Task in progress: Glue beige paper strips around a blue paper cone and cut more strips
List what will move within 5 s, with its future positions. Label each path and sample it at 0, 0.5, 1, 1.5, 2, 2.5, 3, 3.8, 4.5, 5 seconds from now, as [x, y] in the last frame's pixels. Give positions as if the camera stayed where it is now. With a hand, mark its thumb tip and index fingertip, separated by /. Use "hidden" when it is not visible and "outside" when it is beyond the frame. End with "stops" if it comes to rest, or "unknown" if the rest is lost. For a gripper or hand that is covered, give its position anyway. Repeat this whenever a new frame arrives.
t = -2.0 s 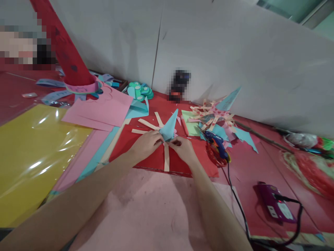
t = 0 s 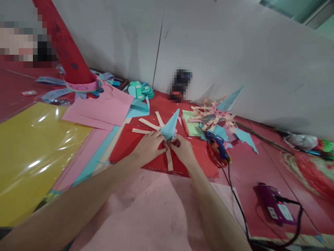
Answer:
left hand: [166, 148]/[165, 144] [168, 148]/[165, 144] [167, 147]/[166, 144] [166, 148]/[164, 142] [166, 149]/[164, 142] [167, 149]/[164, 141] [167, 149]/[164, 142] [167, 147]/[164, 142] [110, 154]/[113, 152] unknown
right hand: [168, 143]/[171, 145] [172, 141]/[175, 143] [171, 139]/[172, 141] [168, 143]/[171, 145] [167, 143]/[170, 145] [169, 143]/[171, 145] [170, 143]/[172, 145] [170, 141]/[172, 144] [176, 136]/[177, 142] [178, 140]/[181, 133]

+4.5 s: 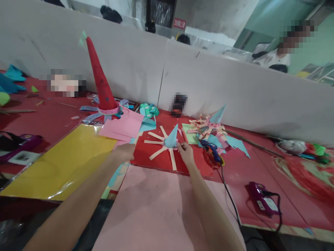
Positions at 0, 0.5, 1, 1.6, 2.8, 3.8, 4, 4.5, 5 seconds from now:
beige paper sheet: [122, 172] [122, 172] [122, 172] [122, 172] [122, 172] hidden hidden [113, 167] [113, 165]
stack of pink and blue paper sheets: [116, 173] [116, 173] [116, 173] [116, 173] [121, 146] [127, 144] [126, 142] [111, 170] [108, 168]
right hand: [178, 143]/[179, 149] [180, 147]/[183, 142] [182, 148]/[183, 144] [186, 150]/[184, 148] [129, 166]/[129, 156] [129, 163]/[130, 157] [131, 161]/[131, 157] [131, 160]/[128, 153] [129, 162]/[125, 155]

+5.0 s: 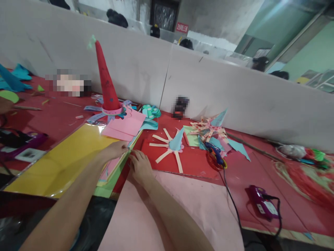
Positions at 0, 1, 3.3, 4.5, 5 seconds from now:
beige paper sheet: [119, 163] [128, 163] [165, 155] [211, 149] [202, 152]
stack of pink and blue paper sheets: [112, 167] [115, 169] [120, 157] stops
left hand: [129, 148]/[124, 151] [127, 156]/[126, 155] unknown
right hand: [132, 162]/[128, 155] [133, 152]/[132, 155] [186, 155]/[183, 152] unknown

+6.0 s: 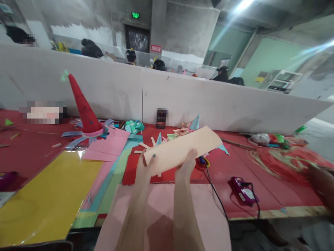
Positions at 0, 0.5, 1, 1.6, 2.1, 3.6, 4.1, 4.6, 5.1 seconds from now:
beige paper sheet: [180, 150] [177, 147] [178, 141] [182, 140] [189, 140] [186, 138] [182, 128] [167, 129] [169, 126]
left hand: [153, 154]/[147, 149] [147, 153]/[147, 155] [148, 152]/[150, 155] [151, 153]/[153, 153] [154, 155]/[155, 159] [159, 162]/[158, 158] [156, 163]/[155, 167] [157, 160]/[157, 160] [159, 162]/[159, 158]
right hand: [193, 149]/[183, 144] [169, 149]/[168, 145] [166, 147]/[167, 141] [160, 151]/[163, 145] [161, 156]/[166, 151] [164, 158]/[169, 154] [163, 159]/[169, 153] [166, 158]/[168, 155] [167, 158]/[170, 155]

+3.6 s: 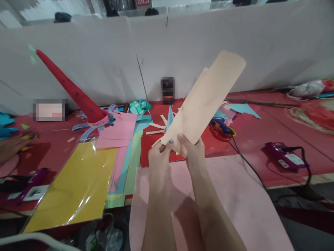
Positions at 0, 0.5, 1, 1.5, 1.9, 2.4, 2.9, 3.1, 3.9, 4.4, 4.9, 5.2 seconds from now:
beige paper sheet: [205, 103] [198, 90] [177, 96] [178, 91] [182, 85] stops
left hand: [174, 139]/[171, 135] [170, 142]/[169, 146] [171, 138]/[171, 138] [174, 139]/[173, 136] [176, 141]/[175, 137] [175, 141]/[171, 137] [174, 141]/[173, 140] [173, 140]/[173, 140] [177, 141]/[175, 139] stops
right hand: [179, 134]/[184, 129] [177, 136]/[184, 128] [181, 134]/[183, 130] [184, 134]/[186, 129] stops

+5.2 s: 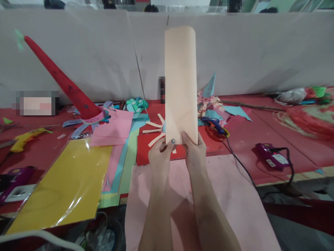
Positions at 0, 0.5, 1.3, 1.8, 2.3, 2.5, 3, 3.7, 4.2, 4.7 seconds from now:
beige paper sheet: [181, 86] [181, 84] [183, 82] [183, 82] [184, 82] [184, 82] [185, 82] [184, 82] [174, 103] [177, 117]
right hand: [184, 133]/[187, 128] [184, 133]/[187, 128] [185, 133]/[188, 128] [185, 133]/[188, 128] [185, 133]/[188, 129] [185, 133]/[188, 129] [185, 133]/[188, 129] [184, 133]/[187, 130] [177, 133]/[174, 128] [193, 130]/[184, 126]

